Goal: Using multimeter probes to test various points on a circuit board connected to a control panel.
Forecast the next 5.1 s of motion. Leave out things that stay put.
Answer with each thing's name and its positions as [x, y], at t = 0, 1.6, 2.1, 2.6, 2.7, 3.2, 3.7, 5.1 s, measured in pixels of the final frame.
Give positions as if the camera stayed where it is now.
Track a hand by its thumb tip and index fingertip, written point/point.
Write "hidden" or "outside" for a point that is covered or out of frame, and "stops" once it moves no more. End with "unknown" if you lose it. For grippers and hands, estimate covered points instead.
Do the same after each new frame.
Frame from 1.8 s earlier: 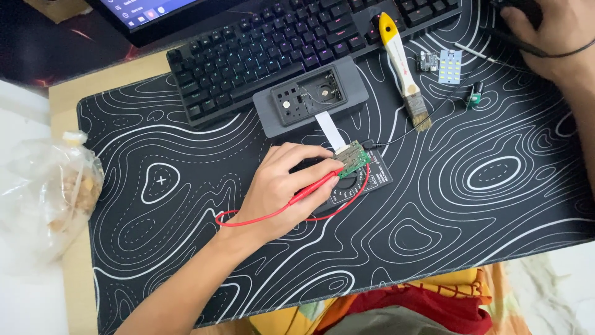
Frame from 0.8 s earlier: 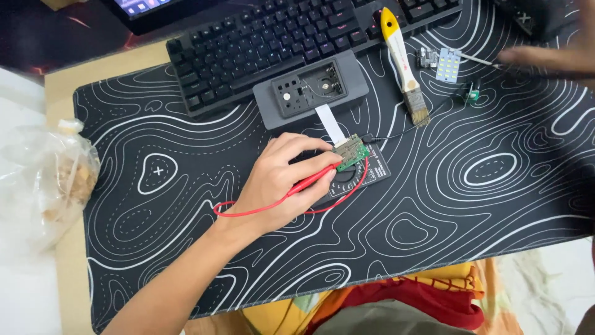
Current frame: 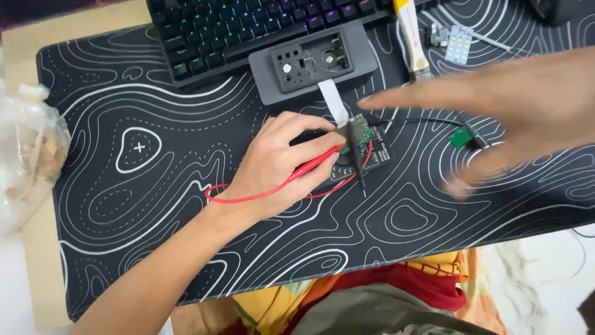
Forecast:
black multimeter probe: [357, 158] [401, 29] [405, 71] [410, 114] [412, 121] [415, 122] [414, 125] [412, 104]
right hand: [460, 193]/[371, 105] [385, 22]/[361, 22] unknown

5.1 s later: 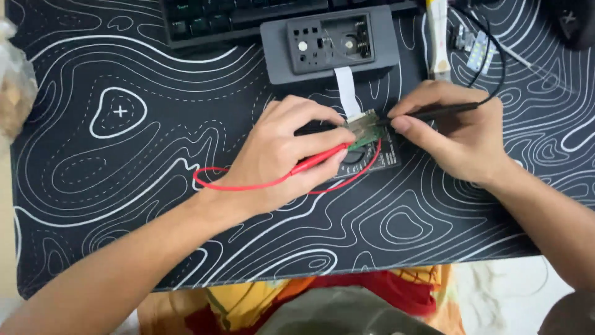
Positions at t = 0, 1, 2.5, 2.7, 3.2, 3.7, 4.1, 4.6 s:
black multimeter probe: [432, 112] [418, 120] outside outside [552, 156] [491, 131] [435, 108] [415, 126]
small green circuit module with knob: [474, 151] [474, 151] [474, 151] [474, 151] [503, 67] [485, 43] stops
right hand: [394, 120]/[396, 114] [381, 123]/[377, 120] [571, 131]/[549, 129] [531, 182]/[540, 147] [501, 107]/[506, 84] unknown

